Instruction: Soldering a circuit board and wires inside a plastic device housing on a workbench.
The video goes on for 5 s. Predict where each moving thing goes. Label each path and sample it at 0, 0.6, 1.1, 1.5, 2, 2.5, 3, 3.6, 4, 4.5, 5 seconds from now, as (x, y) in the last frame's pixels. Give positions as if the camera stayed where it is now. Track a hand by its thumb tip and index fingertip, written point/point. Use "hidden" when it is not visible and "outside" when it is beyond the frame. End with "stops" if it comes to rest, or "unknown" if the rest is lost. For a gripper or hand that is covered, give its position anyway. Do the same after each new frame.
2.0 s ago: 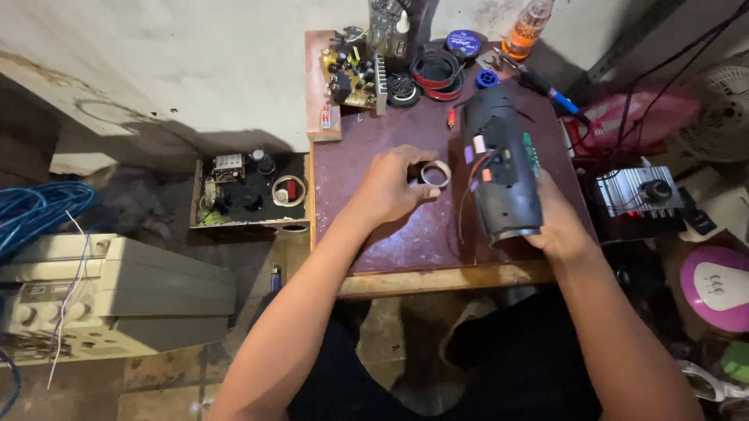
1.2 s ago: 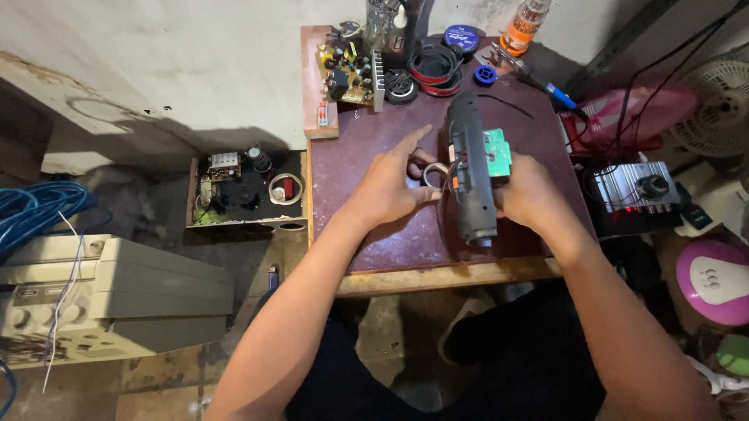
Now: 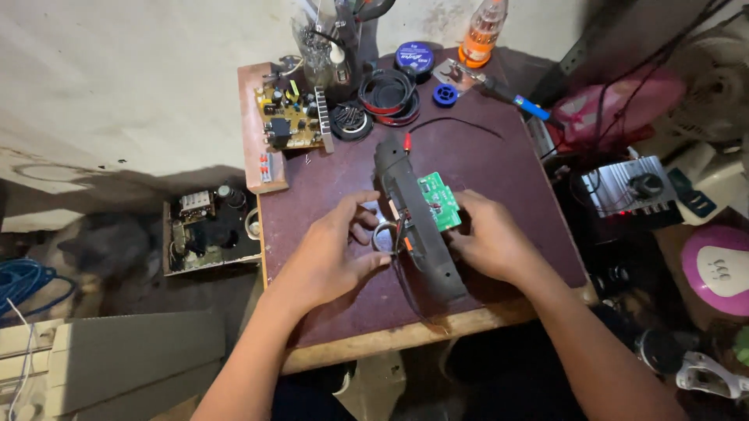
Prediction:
left hand: (382, 264)/(375, 194) (435, 252)/(427, 199) (447, 259)/(416, 159) (469, 261)/(412, 147) (469, 263)/(414, 154) (468, 267)/(437, 208) (456, 258)/(435, 205) (441, 242)/(437, 205) (442, 236)/(434, 201) (437, 231)/(435, 199) (433, 231)/(432, 199)
right hand: (445, 232)/(434, 203) (450, 231)/(439, 215) (462, 231)/(451, 145) (448, 239)/(422, 170) stops

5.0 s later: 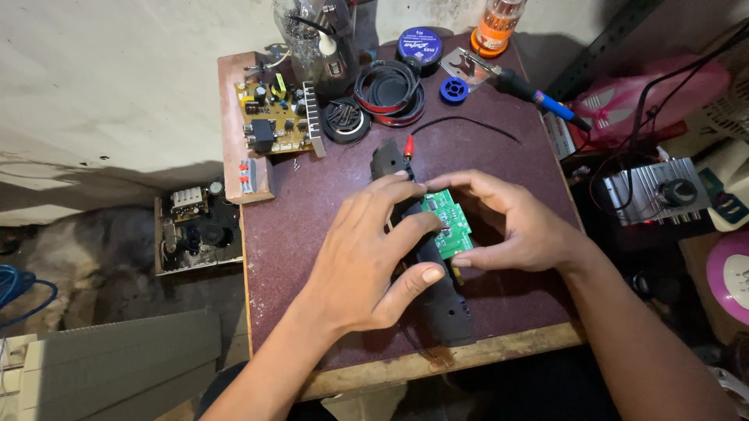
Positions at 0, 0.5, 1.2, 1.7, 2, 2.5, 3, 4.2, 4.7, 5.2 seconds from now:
left hand: (437, 272)/(437, 224) (437, 271)/(439, 228) (437, 263)/(439, 223) (451, 272)/(436, 228) stops
right hand: (452, 263)/(427, 186) (454, 261)/(429, 186) (454, 260)/(430, 185) (455, 260)/(434, 180) (455, 262)/(436, 181) (457, 225)/(450, 216) (452, 220)/(448, 211) (451, 218)/(447, 209) (491, 191)/(483, 186) (499, 205)/(492, 202)

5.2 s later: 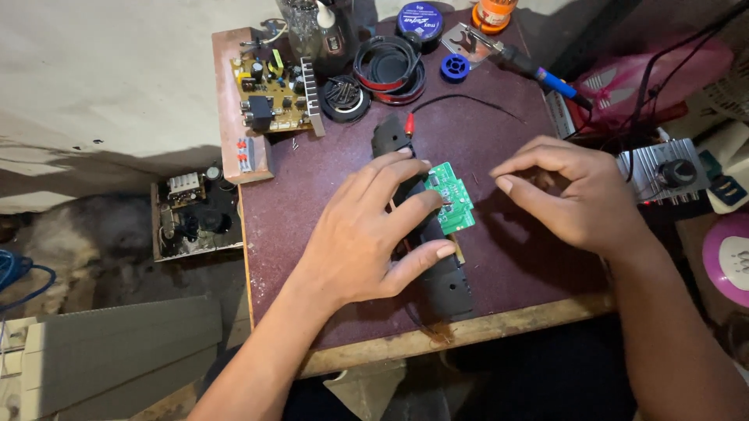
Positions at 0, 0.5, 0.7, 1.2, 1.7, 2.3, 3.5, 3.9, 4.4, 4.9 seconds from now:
right hand: (499, 182)/(492, 179) (492, 182)/(486, 182) (495, 180)/(487, 179) (492, 182)/(486, 180) (477, 209)/(466, 200) (468, 204)/(453, 198) (484, 207)/(469, 192) (488, 206)/(473, 191) (525, 147)/(526, 158) (524, 74)/(545, 48)

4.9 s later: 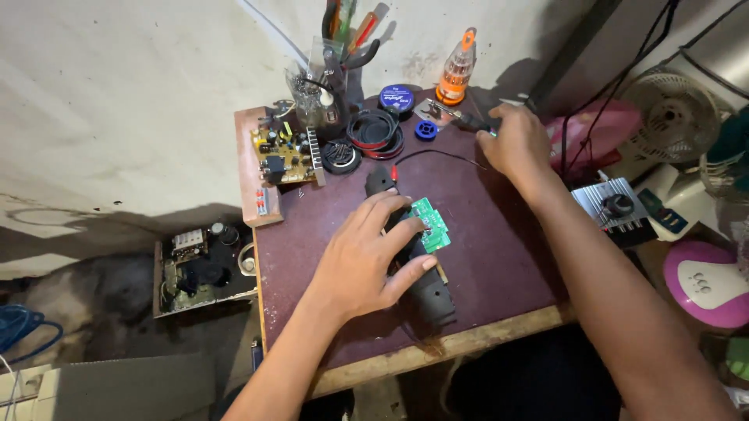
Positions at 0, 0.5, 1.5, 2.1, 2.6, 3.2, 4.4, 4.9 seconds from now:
blue and black soldering iron: (477, 124) (480, 111) (515, 89) (531, 95) (540, 123) (521, 145) (482, 157) (481, 157)
right hand: (480, 134)/(493, 115) (484, 118)/(485, 104) (530, 95)/(518, 70) (536, 88)/(563, 87) (552, 124)/(559, 95) (549, 148)/(552, 122) (506, 174)/(509, 148) (506, 173)/(510, 148)

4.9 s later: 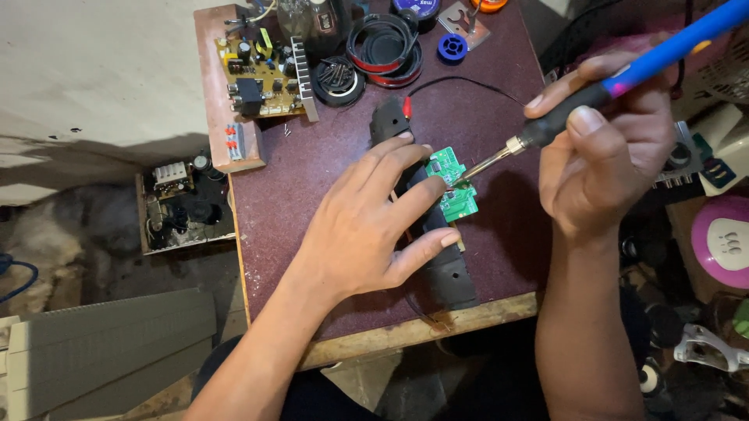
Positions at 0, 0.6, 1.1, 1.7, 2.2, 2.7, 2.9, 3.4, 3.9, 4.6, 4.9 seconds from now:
right hand: (578, 120)/(589, 80) (573, 118)/(585, 78) (571, 118)/(579, 76) (572, 119)/(578, 76) (581, 118)/(593, 74) (588, 115)/(595, 69) (577, 118)/(584, 75) (572, 119)/(584, 82) (570, 120)/(584, 81) (590, 116)/(600, 68) (575, 121)/(589, 78)

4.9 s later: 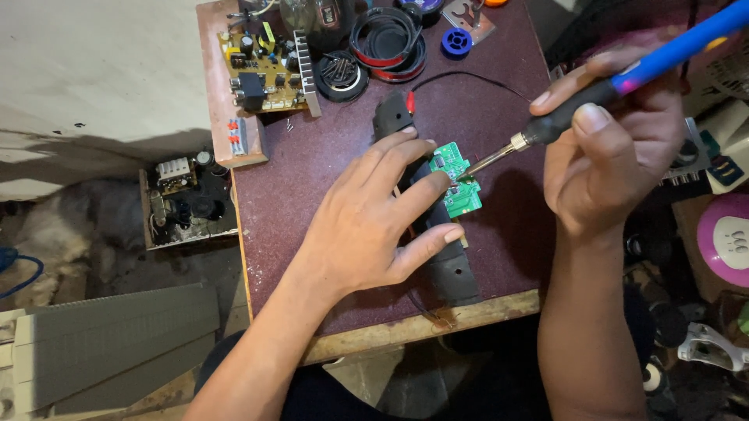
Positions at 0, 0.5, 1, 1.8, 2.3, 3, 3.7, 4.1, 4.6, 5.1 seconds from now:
blue and black soldering iron: (591, 99) (588, 100) (587, 100) (592, 99) (587, 100) (593, 99) (587, 99) (611, 97) (617, 95) (636, 89)
left hand: (461, 231)/(439, 187) (461, 232)/(441, 186) (460, 233)/(441, 186) (460, 233)/(441, 186) (460, 231)/(438, 187) (460, 233)/(441, 185) (460, 233)/(441, 185) (459, 233)/(439, 188) (460, 233)/(439, 186) (449, 180)/(455, 151)
right hand: (581, 116)/(596, 72) (578, 114)/(590, 74) (577, 114)/(590, 73) (582, 115)/(592, 76) (577, 117)/(586, 73) (583, 117)/(597, 74) (576, 118)/(588, 76) (605, 112)/(615, 62) (612, 109)/(626, 66) (631, 103)/(646, 62)

